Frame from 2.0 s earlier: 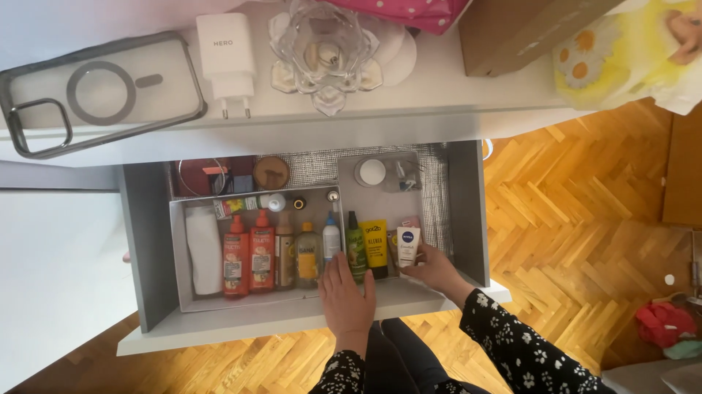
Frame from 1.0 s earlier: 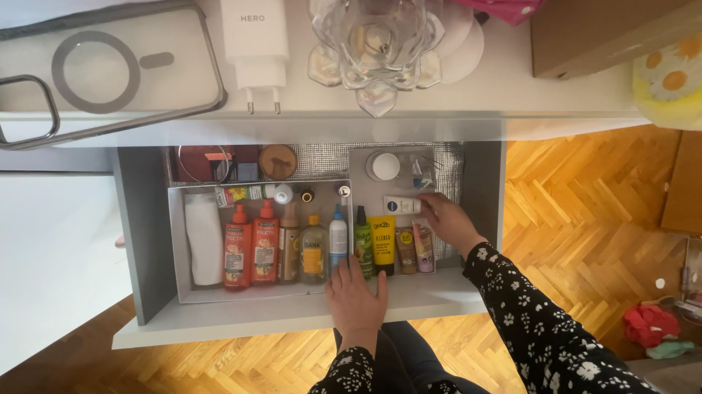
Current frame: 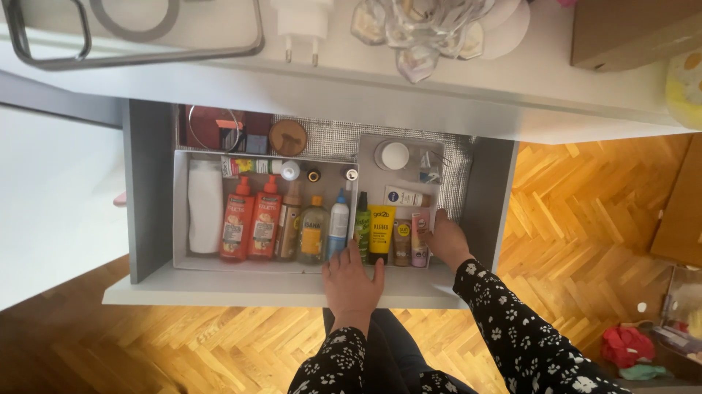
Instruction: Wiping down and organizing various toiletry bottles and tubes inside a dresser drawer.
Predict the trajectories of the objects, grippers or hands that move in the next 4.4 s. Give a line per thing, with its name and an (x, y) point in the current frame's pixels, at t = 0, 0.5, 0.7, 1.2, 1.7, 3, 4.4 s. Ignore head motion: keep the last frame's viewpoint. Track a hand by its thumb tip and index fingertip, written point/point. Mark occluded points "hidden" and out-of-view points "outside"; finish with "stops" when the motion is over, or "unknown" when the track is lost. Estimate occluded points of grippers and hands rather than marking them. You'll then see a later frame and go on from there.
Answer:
crumpled white wipe: hidden hidden hidden (499, 248) (296, 116) hidden hidden
left hand: (379, 261)/(350, 240) (388, 262)/(353, 239) (394, 269)/(357, 242) (210, 363)/(126, 301) unknown
right hand: (425, 234)/(439, 219) (429, 234)/(447, 216) (424, 254)/(429, 228) (467, 230)/(450, 197) outside/(270, 32) unknown

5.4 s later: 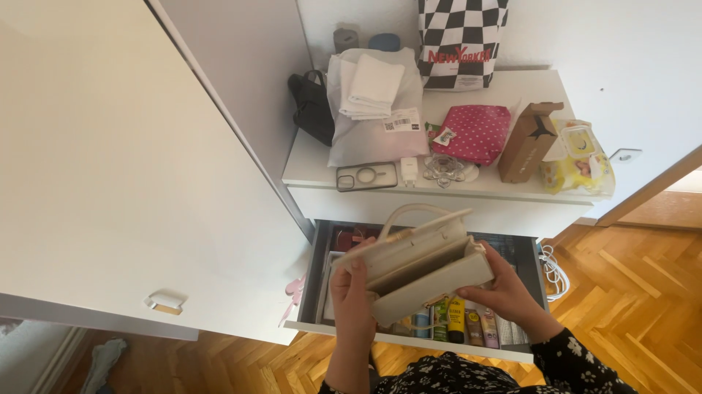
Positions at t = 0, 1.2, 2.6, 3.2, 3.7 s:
cream handbag with gold clasp: (417, 270) (366, 253) (390, 274) (407, 311) (429, 322)
crumpled white wipe: hidden (505, 167) (489, 175) stops
left hand: (354, 259)/(370, 252) (302, 267)/(325, 256) (341, 275)/(365, 271) (352, 301)/(375, 296) (375, 309)/(390, 305)
right hand: (458, 295)/(459, 253) (499, 172)/(512, 165) (376, 345)/(372, 342) (399, 384)/(393, 351) (414, 361)/(396, 345)

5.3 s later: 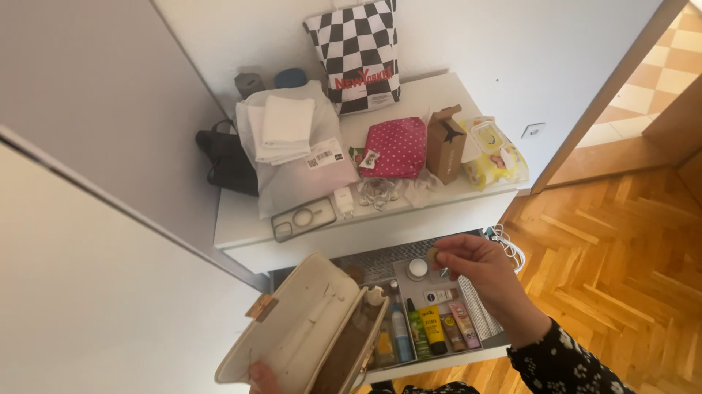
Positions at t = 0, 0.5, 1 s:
small coin: (433, 256) (411, 245) (395, 237)
right hand: (443, 258)/(436, 248) (406, 242)/(407, 236) (409, 252)/(405, 238)

